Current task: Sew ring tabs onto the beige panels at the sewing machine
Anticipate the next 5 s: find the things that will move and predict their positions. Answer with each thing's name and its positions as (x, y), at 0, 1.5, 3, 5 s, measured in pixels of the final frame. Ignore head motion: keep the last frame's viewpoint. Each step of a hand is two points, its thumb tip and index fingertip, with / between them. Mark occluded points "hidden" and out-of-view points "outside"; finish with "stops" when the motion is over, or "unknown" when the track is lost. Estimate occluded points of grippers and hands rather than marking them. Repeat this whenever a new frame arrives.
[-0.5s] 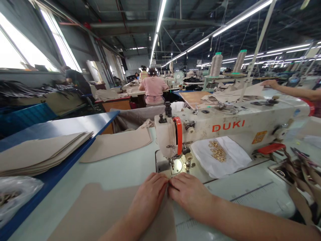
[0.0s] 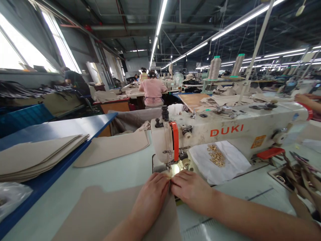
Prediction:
beige panel: (115, 214) (121, 206) (123, 200) (110, 150)
left hand: (171, 182)/(173, 184) (168, 181)/(173, 177) (168, 179)/(173, 173) (127, 159)/(122, 149)

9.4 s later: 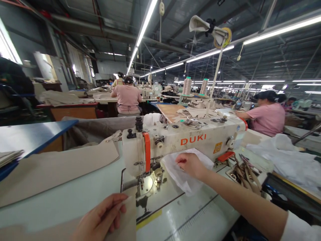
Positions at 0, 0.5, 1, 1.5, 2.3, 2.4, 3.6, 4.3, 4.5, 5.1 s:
small beige fabric tab: (127, 199) (127, 206) (130, 212) (130, 212) (124, 215) (124, 213) (130, 214) stops
small gold metal ring: hidden (164, 186) (133, 206) (133, 208) (130, 212) (130, 210) (126, 215) (123, 217) (123, 217) (125, 215)
left hand: (124, 205)/(127, 201) (125, 209)/(128, 211) (127, 215)/(131, 219) (125, 216)/(128, 226) (125, 208)/(128, 209) (126, 210)/(129, 208) (128, 219)/(120, 224) (122, 220)/(121, 222) (121, 220)/(120, 223) (124, 218)/(121, 222)

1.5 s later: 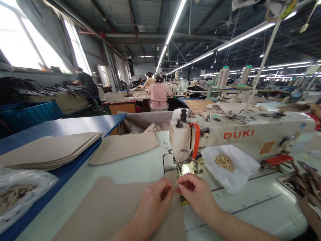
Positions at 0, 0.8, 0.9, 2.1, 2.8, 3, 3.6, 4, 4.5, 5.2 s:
beige panel: (123, 211) (123, 211) (123, 211) (123, 211) (123, 211) (123, 211) (123, 211) (121, 213) (121, 226) (123, 222)
small beige fabric tab: (175, 186) (172, 187) (172, 185) (176, 187) (174, 187) (175, 188) (176, 188) (182, 185) (176, 184) (177, 180)
small gold metal ring: (177, 184) (176, 186) (176, 184) (173, 187) (171, 188) (171, 188) (172, 187) (178, 186) (171, 184) hidden
left hand: (172, 188)/(175, 196) (173, 181)/(173, 184) (175, 183)/(174, 183) (176, 191)/(169, 192) (170, 190)/(170, 191) (170, 190)/(169, 191) (171, 189)/(170, 191) (171, 191)/(172, 183) (171, 196)/(172, 186) (176, 185)/(178, 192)
right hand: (179, 187)/(176, 185) (176, 186)/(178, 185) (176, 185)/(178, 184) (180, 189)/(179, 191) (179, 192)/(176, 191) (179, 191)/(176, 193) (181, 190)/(176, 193) (187, 189)/(185, 191) (177, 187)/(179, 189) (178, 184)/(178, 187)

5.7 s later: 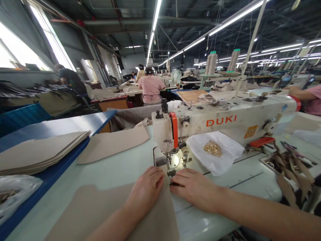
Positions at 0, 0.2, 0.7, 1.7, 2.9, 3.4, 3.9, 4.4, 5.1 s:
beige panel: (113, 211) (114, 209) (115, 205) (112, 209) (127, 188) (128, 188) (127, 189) (128, 185) (128, 186)
left hand: (162, 176)/(165, 183) (162, 177)/(164, 184) (164, 174)/(167, 181) (163, 179)/(169, 178) (169, 163)/(173, 164) (169, 164)/(173, 164) (169, 168)/(172, 164) (168, 167)/(171, 163) (168, 167)/(171, 161)
right hand: (176, 195)/(172, 192) (168, 194)/(169, 191) (168, 196)/(167, 195) (169, 189)/(168, 187) (175, 173)/(173, 172) (174, 174)/(173, 172) (174, 179)/(174, 177) (174, 176)/(174, 176) (174, 176)/(174, 176)

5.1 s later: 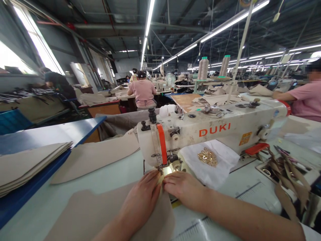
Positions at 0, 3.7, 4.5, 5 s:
beige panel: (108, 214) (87, 160) stops
beige panel: (21, 164) outside outside outside
right hand: (166, 193)/(166, 191) outside outside outside

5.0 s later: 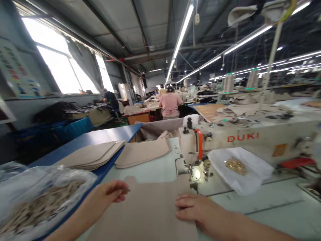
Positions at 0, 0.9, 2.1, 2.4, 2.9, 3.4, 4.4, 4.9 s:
beige panel: (145, 211) (151, 187) stops
small beige fabric tab: hidden (182, 176) (183, 182) (184, 182) (184, 183) (183, 188) (186, 185) (186, 185)
small gold metal ring: hidden hidden (185, 180) (186, 181) (187, 183) (185, 186) stops
right hand: (188, 221)/(174, 219) (227, 162)/(225, 165) (188, 183)/(183, 180) (188, 184)/(183, 183) (186, 183)/(190, 184) (184, 184)/(189, 186) (190, 187)/(191, 190) (189, 188)/(189, 187)

